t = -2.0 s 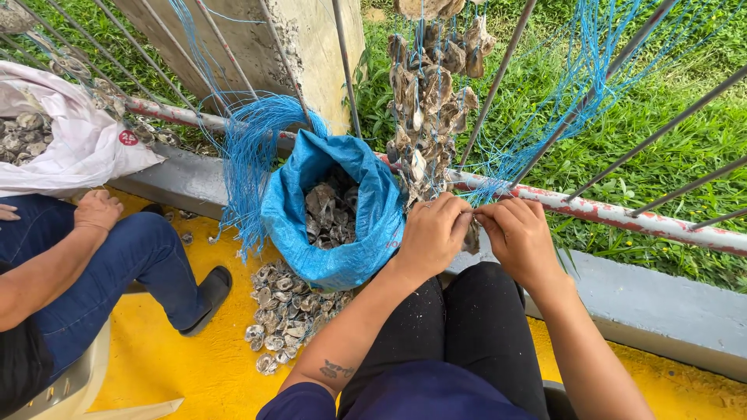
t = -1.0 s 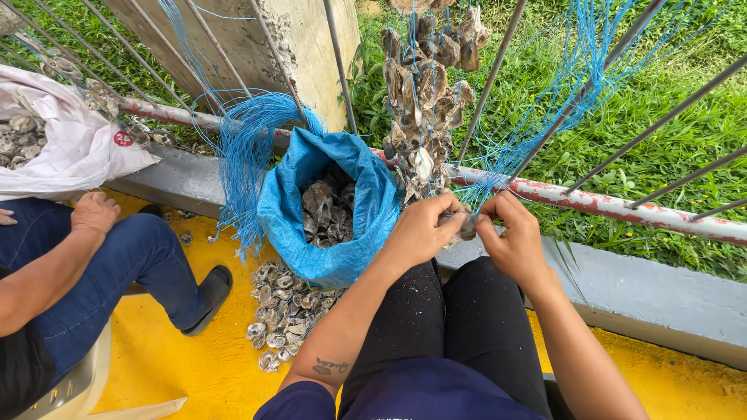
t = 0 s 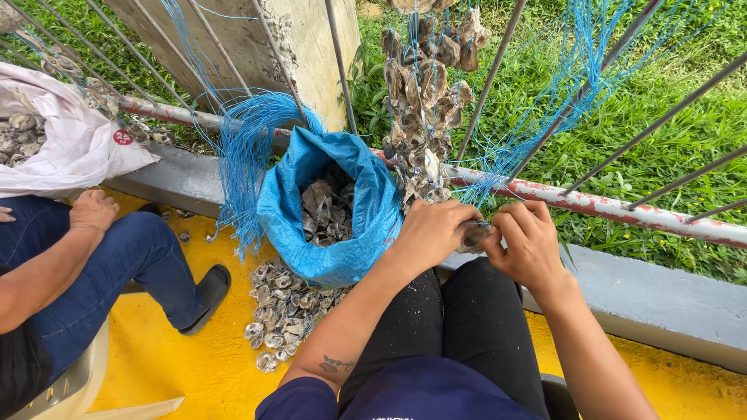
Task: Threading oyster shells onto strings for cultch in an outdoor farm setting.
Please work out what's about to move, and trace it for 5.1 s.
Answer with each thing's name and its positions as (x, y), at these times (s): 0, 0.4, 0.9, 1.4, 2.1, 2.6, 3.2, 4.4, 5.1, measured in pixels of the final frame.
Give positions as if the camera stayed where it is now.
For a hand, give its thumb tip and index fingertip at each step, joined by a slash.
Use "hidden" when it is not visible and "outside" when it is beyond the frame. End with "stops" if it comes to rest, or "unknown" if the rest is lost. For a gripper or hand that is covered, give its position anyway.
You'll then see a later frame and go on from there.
small gray-brown oyster shell: (473, 236) (465, 241) (467, 227) (470, 234) (474, 247) (467, 206) (466, 238) (468, 231) (467, 227)
blue nylon string: (482, 223) (474, 224) (476, 217) (480, 219) (488, 221) (495, 204) (467, 209) stops
left hand: (470, 227)/(476, 218) (460, 227)/(471, 217) (466, 239)/(470, 213) (479, 229)/(479, 215) (479, 237)/(477, 221) (472, 217)/(467, 187) (462, 207)/(456, 208) (470, 214)/(467, 215) (459, 207)/(458, 205)
right hand: (494, 227)/(494, 222) (491, 229)/(495, 226) (483, 225)/(487, 218) (489, 218)/(492, 213) (499, 220)/(496, 208) (509, 206)/(509, 200) (474, 225)/(473, 216) (481, 217)/(480, 208) (483, 213)/(478, 203)

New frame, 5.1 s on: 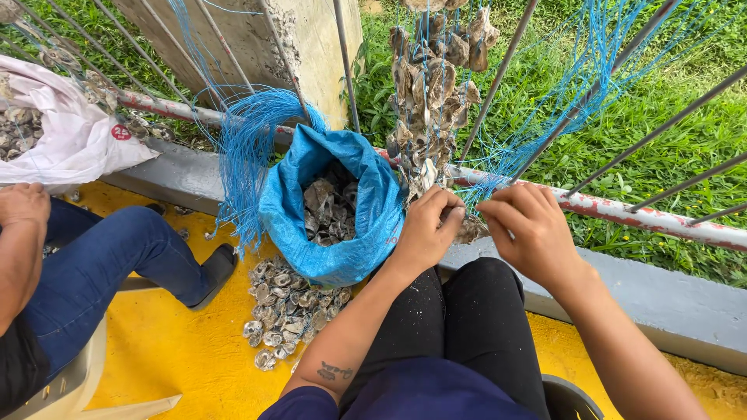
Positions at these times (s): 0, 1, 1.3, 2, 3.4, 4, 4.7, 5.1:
small gray-brown oyster shell: (470, 230) (468, 227) (469, 229) (471, 235) (417, 229) (417, 229) hidden hidden
long blue nylon string: hidden hidden hidden hidden hidden hidden outside (455, 102)
left hand: (463, 210)/(462, 207) (468, 214)/(465, 210) (474, 221)/(469, 220) (460, 229)/(458, 225) (403, 235)/(405, 218) (334, 255)/(327, 245) (328, 260)/(327, 251) (322, 260)/(320, 249)
right hand: (487, 216)/(483, 207) (477, 217)/(484, 216) (483, 207)/(490, 208) (486, 222)/(488, 216) (451, 247)/(457, 221) outside outside (444, 216)/(427, 207)

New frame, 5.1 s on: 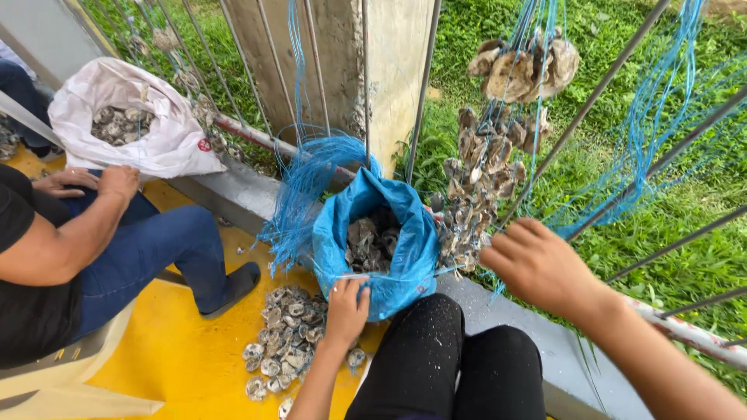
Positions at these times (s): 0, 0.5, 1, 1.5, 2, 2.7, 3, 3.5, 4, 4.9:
cream and brown oyster shell: hidden hidden hidden hidden hidden hidden hidden (402, 183) (422, 189) (437, 196)
long blue nylon string: (533, 175) (546, 244) (542, 240) (546, 236) (547, 231) (545, 225) (529, 212) (534, 203) (508, 178) (493, 204)
left hand: (366, 290)/(366, 279) (345, 245)/(347, 239) (384, 265)/(381, 264) (394, 283)/(402, 275) (387, 242)/(389, 241) (392, 211)/(373, 198) (389, 218)/(382, 205) (392, 187)/(395, 175) (411, 196)/(415, 174) (438, 212)/(418, 175)
right hand: (505, 270)/(491, 258) (495, 413)/(494, 402) (486, 403)/(485, 396) (483, 397)/(482, 388) (490, 394)/(490, 386) (496, 380)/(495, 374) (517, 368)/(514, 361) (564, 271)/(567, 265) (491, 209)/(493, 200) (488, 222)/(485, 214)

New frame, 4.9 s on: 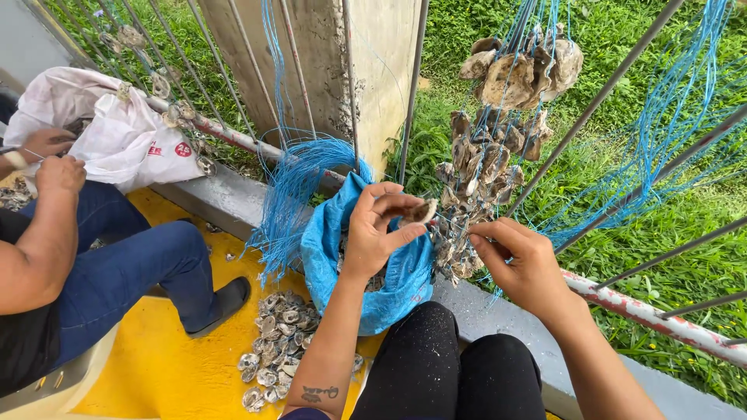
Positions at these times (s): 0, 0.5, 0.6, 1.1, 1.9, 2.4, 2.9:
cream and brown oyster shell: (420, 212) (460, 235) (462, 236) (482, 248) (546, 315) outside (559, 405)
long blue nylon string: (479, 222) (440, 225) (440, 227) (483, 244) (493, 230) (518, 322) (527, 352)
left hand: (421, 230)/(400, 190) (466, 259)/(435, 182) (470, 258)/(430, 178) (499, 286)/(493, 231) (552, 324)/(552, 293) (584, 419)/(605, 387) outside/(541, 357)
right hand: (474, 242)/(471, 232) (453, 247)/(461, 221) (457, 246)/(460, 232) (489, 252)/(491, 246) (595, 399)/(584, 395) outside outside

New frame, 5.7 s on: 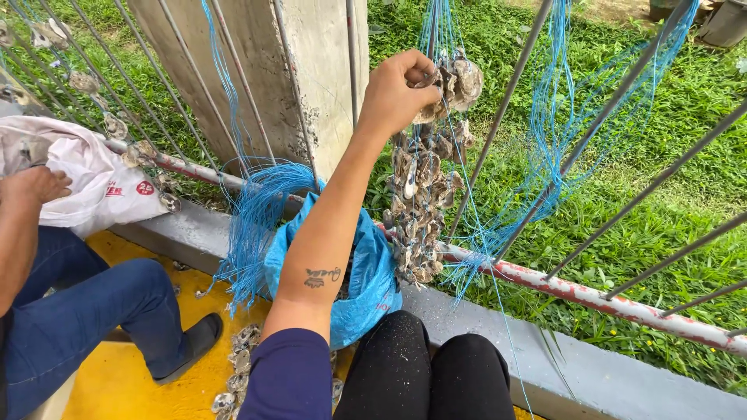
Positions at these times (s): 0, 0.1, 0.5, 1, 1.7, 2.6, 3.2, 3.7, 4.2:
cream and brown oyster shell: (425, 96) (424, 97) (420, 102) (409, 83) (411, 92) (419, 101) (420, 96) (418, 95) (424, 98)
long blue nylon string: hidden (487, 242) (503, 182) (428, 48) (430, 82) (403, 94) (439, 217) (436, 228) (425, 240)
left hand: (437, 93)/(428, 75) (433, 91)/(423, 78) (427, 95)/(413, 82) (416, 90)/(409, 72) (419, 87)/(413, 75) (433, 82)/(418, 81) (431, 81)/(420, 80) (431, 81)/(423, 79) (435, 81)/(426, 79)

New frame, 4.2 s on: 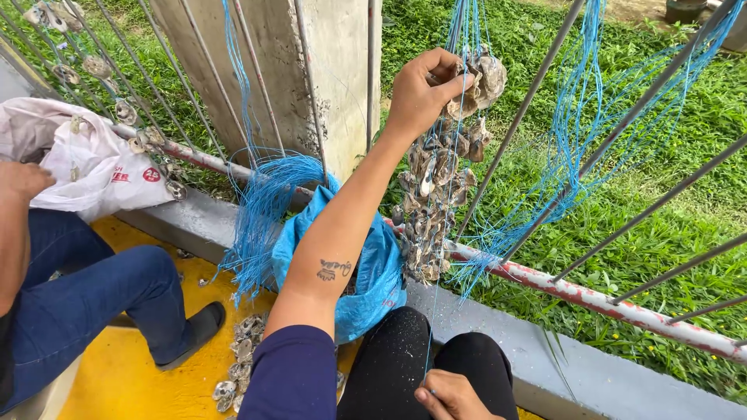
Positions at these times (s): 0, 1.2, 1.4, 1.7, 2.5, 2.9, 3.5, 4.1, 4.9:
cream and brown oyster shell: (459, 93) (437, 105) stops
tan ridged oyster shell: hidden hidden hidden hidden hidden (340, 227) (340, 224) (397, 233) (413, 231)
long blue nylon string: (442, 239) (468, 222) (468, 228) (470, 228) (455, 232) (435, 231) (408, 238) (423, 233) (437, 236)
left hand: (470, 77)/(460, 74) (334, 226)/(334, 228) (336, 247)/(336, 245) (336, 234)/(338, 231) (328, 235)/(324, 226) (326, 230)/(324, 232) (325, 219)/(324, 221) (383, 219)/(394, 220) (398, 218)/(406, 211)
right hand: (418, 392)/(430, 399) (510, 357)/(507, 348) (500, 363)/(498, 356) (497, 368)/(494, 360) (489, 364)/(485, 357) (469, 336)/(474, 327) (428, 261)/(431, 258) (433, 238)/(435, 234) (447, 237)/(449, 235)

